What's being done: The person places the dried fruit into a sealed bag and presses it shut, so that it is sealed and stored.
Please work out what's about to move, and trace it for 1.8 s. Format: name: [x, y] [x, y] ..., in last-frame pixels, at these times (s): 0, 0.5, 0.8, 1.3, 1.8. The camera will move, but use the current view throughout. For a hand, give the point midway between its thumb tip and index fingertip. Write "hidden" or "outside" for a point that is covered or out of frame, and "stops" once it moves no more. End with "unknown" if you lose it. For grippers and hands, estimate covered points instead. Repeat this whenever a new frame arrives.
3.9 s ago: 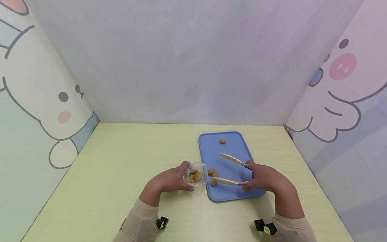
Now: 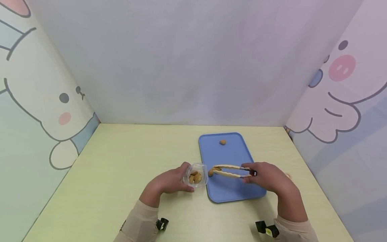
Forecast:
cream-tipped kitchen tongs: [241, 172] [234, 169] [231, 169] [225, 172] [222, 174]
brown dried fruit: [217, 169] [211, 166] [206, 167] [201, 172] [198, 175]
right hand: [243, 177] [237, 173] [232, 174] [226, 177] [223, 179]

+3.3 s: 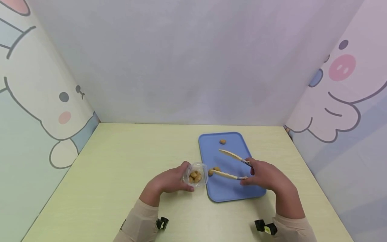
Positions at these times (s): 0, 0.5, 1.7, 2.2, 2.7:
cream-tipped kitchen tongs: [240, 169] [236, 174] [238, 179] [240, 180] [242, 179]
brown dried fruit: [216, 169] [216, 169] [217, 176] [218, 178] [220, 178]
right hand: [244, 176] [241, 180] [243, 185] stops

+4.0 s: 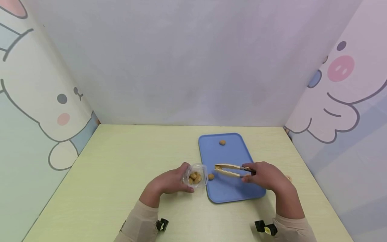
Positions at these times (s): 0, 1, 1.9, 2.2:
cream-tipped kitchen tongs: [241, 171] [237, 168] [229, 170] [225, 173]
brown dried fruit: [219, 167] [214, 163] [205, 167] [200, 171]
right hand: [243, 177] [239, 172] [230, 175] [225, 179]

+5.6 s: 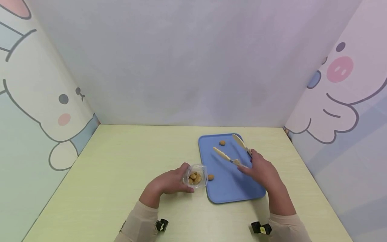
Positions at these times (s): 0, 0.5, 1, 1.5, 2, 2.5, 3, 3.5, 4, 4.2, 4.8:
cream-tipped kitchen tongs: [239, 155] [236, 157] [234, 156] [234, 162] [231, 161] [230, 164] [228, 167] [229, 166] [230, 163] [231, 161] [231, 159]
brown dried fruit: [223, 143] [223, 143] [223, 143] [219, 146] [218, 147] [213, 153] [211, 157] [211, 159] [210, 154] [211, 152] [211, 150]
right hand: [247, 161] [245, 164] [244, 165] [244, 168] [241, 169] [239, 175] [238, 175] [240, 176] [242, 173] [243, 171] [243, 169]

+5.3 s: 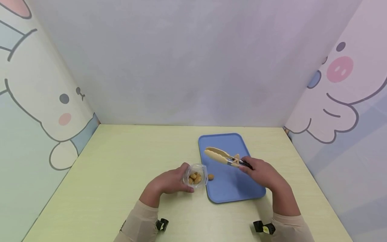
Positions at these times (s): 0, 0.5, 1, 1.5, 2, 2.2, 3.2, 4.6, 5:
cream-tipped kitchen tongs: [230, 160] [229, 162] [226, 169] [223, 172] [221, 173] [223, 169] [232, 162] [234, 174] [233, 172]
right hand: [241, 169] [240, 170] [238, 175] [234, 178] [231, 177] [233, 174] [239, 169] [242, 179] [241, 179]

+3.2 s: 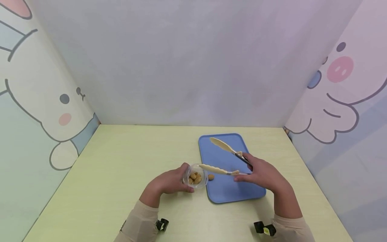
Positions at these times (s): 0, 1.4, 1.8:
cream-tipped kitchen tongs: [232, 163] [234, 174] [233, 173]
right hand: [239, 169] [242, 179] [241, 179]

